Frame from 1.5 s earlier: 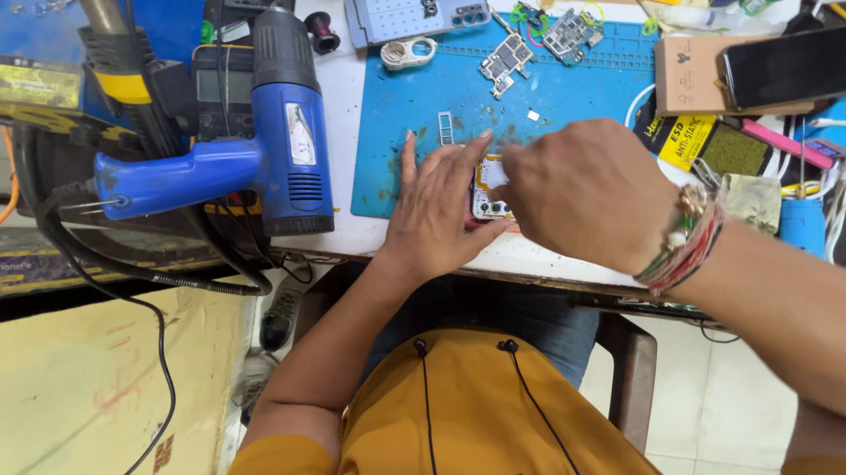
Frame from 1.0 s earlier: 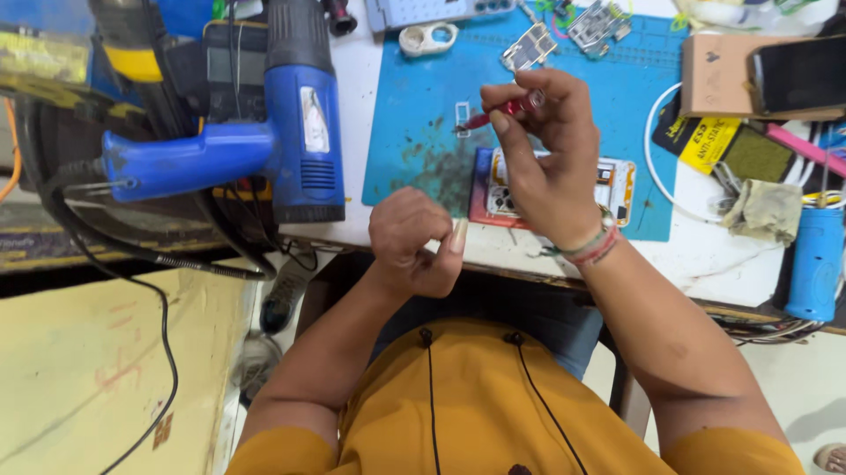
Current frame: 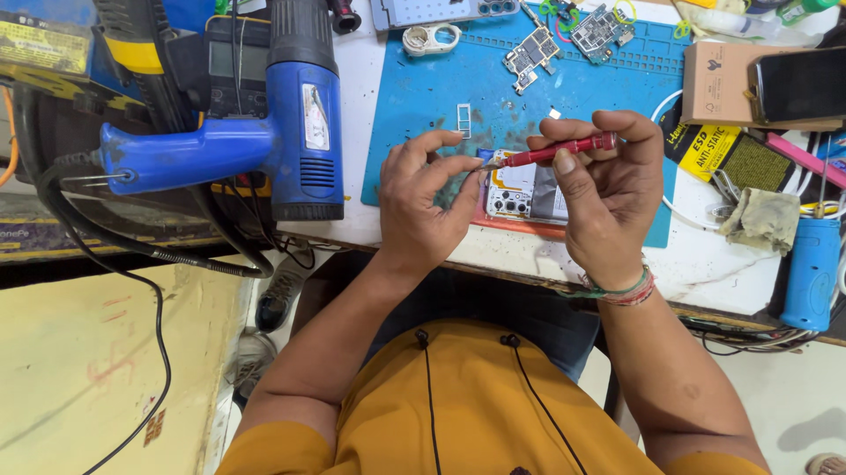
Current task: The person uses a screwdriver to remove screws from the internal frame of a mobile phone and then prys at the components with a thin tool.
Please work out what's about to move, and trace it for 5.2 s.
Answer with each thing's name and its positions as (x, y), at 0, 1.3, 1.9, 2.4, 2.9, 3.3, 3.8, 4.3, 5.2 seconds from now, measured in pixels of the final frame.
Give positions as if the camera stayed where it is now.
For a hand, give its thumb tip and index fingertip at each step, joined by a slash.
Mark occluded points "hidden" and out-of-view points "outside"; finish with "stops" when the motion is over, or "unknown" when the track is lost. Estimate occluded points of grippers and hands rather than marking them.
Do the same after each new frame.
red precision screwdriver: (555, 152) (511, 191) hidden hidden hidden hidden (560, 183) (539, 186) hidden
left hand: (476, 181)/(474, 163) (519, 231)/(497, 123) (508, 223)/(497, 128) (513, 223)/(501, 128) (511, 220)/(500, 130) (507, 224)/(500, 132) (517, 230)/(503, 133) (527, 233)/(501, 129) (522, 228)/(500, 128)
right hand: (560, 157)/(593, 129) (524, 199)/(509, 166) (501, 204)/(539, 204) (516, 197)/(550, 203) (514, 208)/(512, 194) (520, 219)/(517, 205) (539, 199)/(547, 181) (544, 196)/(567, 159) (500, 183)/(526, 172)

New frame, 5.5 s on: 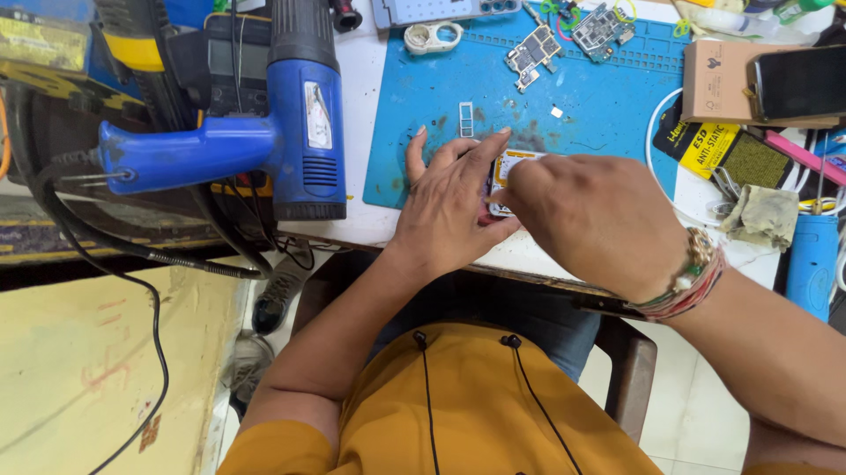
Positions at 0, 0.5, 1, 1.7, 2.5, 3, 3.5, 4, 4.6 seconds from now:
red precision screwdriver: hidden (519, 185) hidden hidden (472, 118) (536, 110) (539, 117) (538, 126) (522, 156)
left hand: (518, 228)/(502, 129) (528, 227)/(503, 126) (520, 227)/(505, 127) (528, 227)/(504, 127) (396, 180)/(380, 145) (471, 168)/(451, 122) (467, 168)/(463, 152) (479, 173)/(472, 163) (480, 176)/(473, 167)
right hand: (501, 204)/(527, 197) (527, 187)/(522, 161) (538, 183)/(559, 188) (521, 191)/(534, 182) (458, 126)/(469, 95) (541, 102)/(567, 72) (542, 107)/(565, 76) (539, 119)/(565, 87) (513, 166)/(530, 109)

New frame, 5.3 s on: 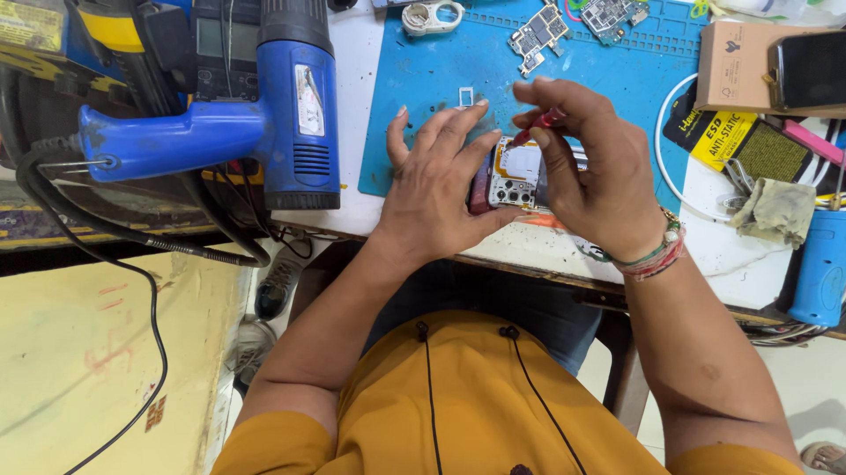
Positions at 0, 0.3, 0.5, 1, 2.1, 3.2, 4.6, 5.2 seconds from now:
red precision screwdriver: (537, 127) (527, 136) (528, 134) hidden (492, 94) (547, 110) (534, 109) (523, 113)
left hand: (519, 220)/(494, 135) (517, 218)/(494, 136) (518, 217)/(494, 136) (517, 216)/(494, 138) (368, 147)/(355, 102) (473, 166)/(468, 150) (520, 211)/(495, 165) (516, 213)/(495, 170)
right hand: (532, 130)/(539, 89) (533, 129)/(571, 122) (532, 128)/(596, 122) (530, 142)/(560, 125) (484, 97)/(505, 51) (549, 107)/(587, 65) (506, 116)/(526, 90) (514, 138)/(537, 113)

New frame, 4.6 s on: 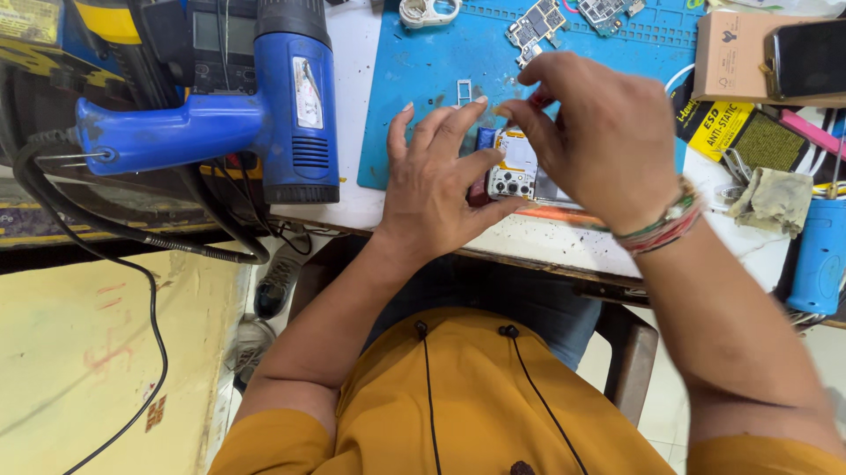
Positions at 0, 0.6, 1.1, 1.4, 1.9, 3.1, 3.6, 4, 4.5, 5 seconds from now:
red precision screwdriver: (537, 100) (526, 104) (515, 118) hidden hidden (487, 102) (519, 105) (568, 120) (566, 138) (543, 159)
left hand: (523, 204)/(497, 158) (518, 206)/(497, 163) (522, 208)/(500, 165) (520, 209)/(498, 166) (521, 207)/(500, 164) (397, 153)/(380, 126) (430, 161)/(419, 113) (492, 167)/(492, 149) (494, 172)/(490, 156) (494, 175)/(488, 161)
right hand: (509, 107)/(530, 81) (517, 130)/(540, 104) (520, 103)/(576, 107) (517, 120)/(534, 108) (519, 107)/(577, 117) (480, 106)/(494, 74) (521, 102)/(551, 58) (585, 114)/(618, 75) (575, 136)/(611, 102) (540, 165)/(577, 129)

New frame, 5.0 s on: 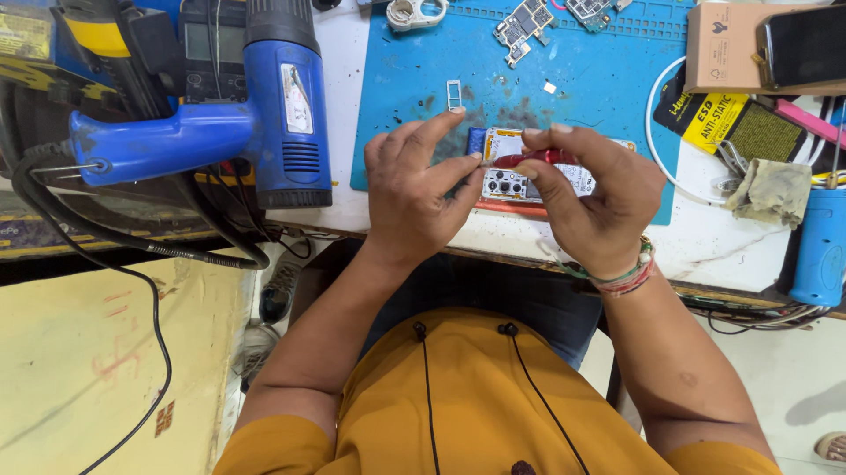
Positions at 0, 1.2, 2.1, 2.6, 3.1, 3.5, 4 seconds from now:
red precision screwdriver: (526, 158) (561, 180) hidden hidden (540, 196) (640, 175) (474, 120)
left hand: (480, 176)/(474, 161) (511, 213)/(493, 131) (509, 216)/(481, 124) (513, 213)/(482, 122) (510, 224)/(481, 134) (496, 230)/(473, 135) (408, 182)/(401, 144)
right hand: (524, 164)/(557, 127) (546, 187)/(572, 169) (549, 194)/(565, 182) (547, 191)/(559, 170) (535, 181)/(579, 194) (624, 168)/(652, 153) (472, 117)/(488, 92)

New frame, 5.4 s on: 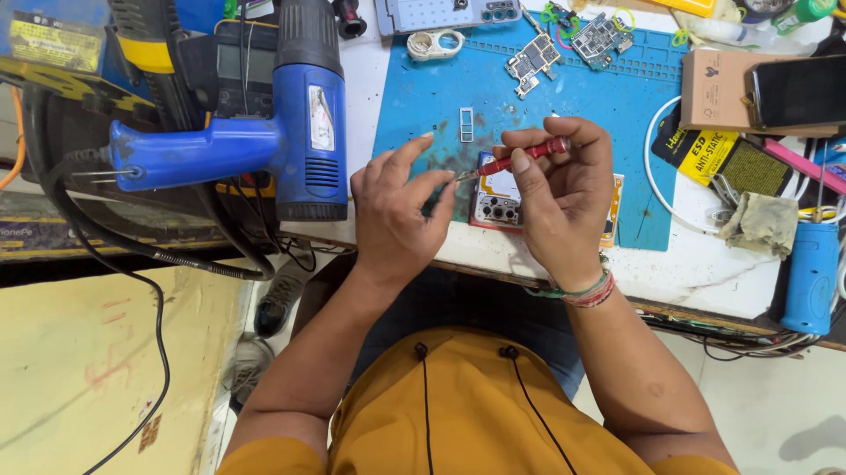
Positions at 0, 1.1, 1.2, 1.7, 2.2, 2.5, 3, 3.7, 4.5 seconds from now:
red precision screwdriver: (516, 158) (503, 153) (497, 154) (521, 156) (531, 160) (527, 164) (516, 173) (523, 175) (581, 177)
left hand: (452, 191)/(448, 176) (424, 174)/(430, 142) (425, 183)/(434, 144) (464, 194)/(460, 176) (464, 194)/(461, 177) (465, 195)/(462, 180) (463, 194)/(461, 182) (473, 195)/(470, 180) (509, 192)/(507, 174)
right hand: (518, 156)/(548, 127) (498, 154)/(523, 127) (492, 156)/(513, 126) (524, 155)/(552, 126) (534, 160)/(566, 135) (527, 162)/(558, 140) (512, 175)/(536, 151) (522, 176)/(546, 141) (589, 176)/(625, 153)

